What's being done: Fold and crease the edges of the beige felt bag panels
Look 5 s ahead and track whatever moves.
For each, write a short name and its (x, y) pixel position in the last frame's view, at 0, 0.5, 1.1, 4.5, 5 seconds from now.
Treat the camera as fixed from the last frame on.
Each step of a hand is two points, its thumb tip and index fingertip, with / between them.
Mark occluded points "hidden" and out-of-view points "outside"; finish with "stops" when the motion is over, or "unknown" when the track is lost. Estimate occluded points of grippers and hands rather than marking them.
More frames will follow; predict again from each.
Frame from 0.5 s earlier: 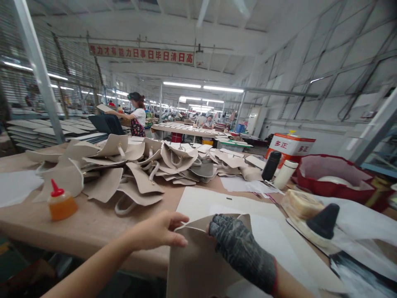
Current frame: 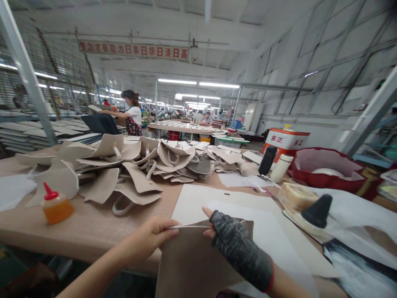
left hand: (182, 233)/(184, 242) (187, 241)/(192, 239) (185, 236)/(176, 249) unknown
right hand: (210, 227)/(203, 212) (204, 231)/(201, 232) (223, 225)/(225, 226) unknown

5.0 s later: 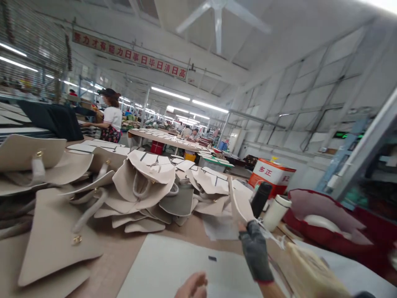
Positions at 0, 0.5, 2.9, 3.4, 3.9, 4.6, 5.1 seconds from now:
beige felt bag panel: (211, 183) (211, 183) (211, 183) (218, 199) outside hidden hidden

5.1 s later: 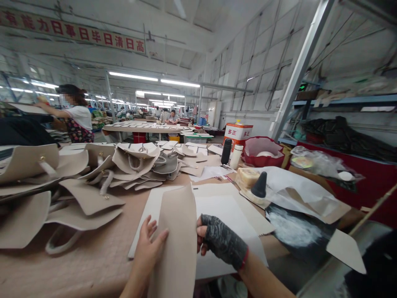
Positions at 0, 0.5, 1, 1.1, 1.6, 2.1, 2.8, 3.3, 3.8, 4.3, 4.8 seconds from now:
beige felt bag panel: (176, 244) (162, 243) (150, 250) (149, 251) (150, 253) (156, 253) (161, 237) (155, 244) (163, 231) (154, 255) (158, 265)
left hand: (167, 229)/(157, 219) (178, 220)/(170, 230) (163, 233)/(158, 234) (161, 235)/(157, 235) (150, 239)/(147, 237) (155, 235)/(152, 235) (150, 224)/(147, 226) (154, 218)/(154, 220) (109, 240)/(103, 262) (133, 241)/(142, 228) (147, 245)/(151, 253)
right hand: (198, 233)/(197, 235) (175, 229)/(175, 231) (164, 234)/(164, 235) (162, 236)/(163, 236) (168, 231)/(169, 231) (162, 250)/(159, 240) (184, 214)/(179, 209) (167, 225)/(166, 216) (185, 204)/(178, 199) (180, 212)/(177, 213) (176, 219)/(177, 217)

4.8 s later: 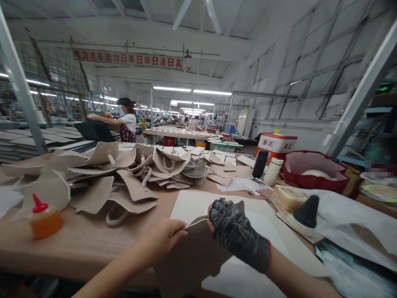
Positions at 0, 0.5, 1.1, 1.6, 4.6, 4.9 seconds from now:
beige felt bag panel: (194, 255) (196, 259) (203, 260) (200, 262) hidden hidden
left hand: (185, 234)/(187, 242) (188, 233)/(191, 240) (195, 232)/(198, 236) (201, 232)/(202, 238) unknown
right hand: (211, 219)/(210, 217) (219, 221)/(213, 208) (219, 224)/(219, 227) (214, 233)/(216, 233) unknown

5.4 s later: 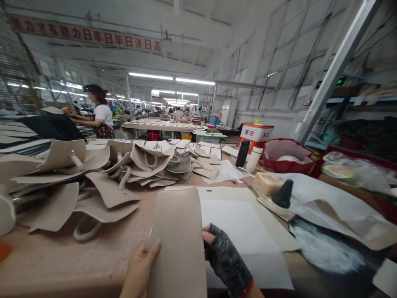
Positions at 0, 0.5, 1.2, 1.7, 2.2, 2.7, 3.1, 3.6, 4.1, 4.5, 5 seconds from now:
beige felt bag panel: (178, 244) (173, 252) (169, 254) (175, 257) (182, 256) (180, 257) (167, 245) (180, 252) (187, 269) (187, 281) (185, 268)
left hand: (164, 242)/(162, 235) (184, 238)/(176, 251) (178, 232)/(172, 248) (173, 230)/(170, 246) (180, 230)/(176, 247) (168, 219)/(164, 236) (163, 216)/(160, 232) (161, 224)/(165, 212) (166, 248)/(172, 250) (185, 247)/(190, 250) (171, 249)/(166, 263)
right hand: (202, 232)/(201, 239) (184, 245)/(186, 248) (189, 236)/(190, 239) (198, 239)/(200, 242) (187, 223)/(185, 220) (193, 248)/(189, 240) (205, 238)/(197, 233) (205, 228)/(196, 225) (206, 226)/(208, 227) (198, 246)/(200, 240) (209, 243)/(205, 236)

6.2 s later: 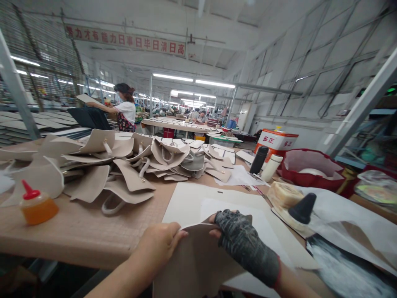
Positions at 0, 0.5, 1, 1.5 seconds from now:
beige felt bag panel: (195, 261) (194, 255) (197, 255) (207, 264)
left hand: (181, 230)/(175, 243) (184, 230)/(183, 240) (184, 238)/(184, 246) (192, 239)/(187, 250)
right hand: (214, 228)/(213, 226) (218, 217)/(213, 215) (212, 218)/(215, 220) (219, 226)/(222, 223)

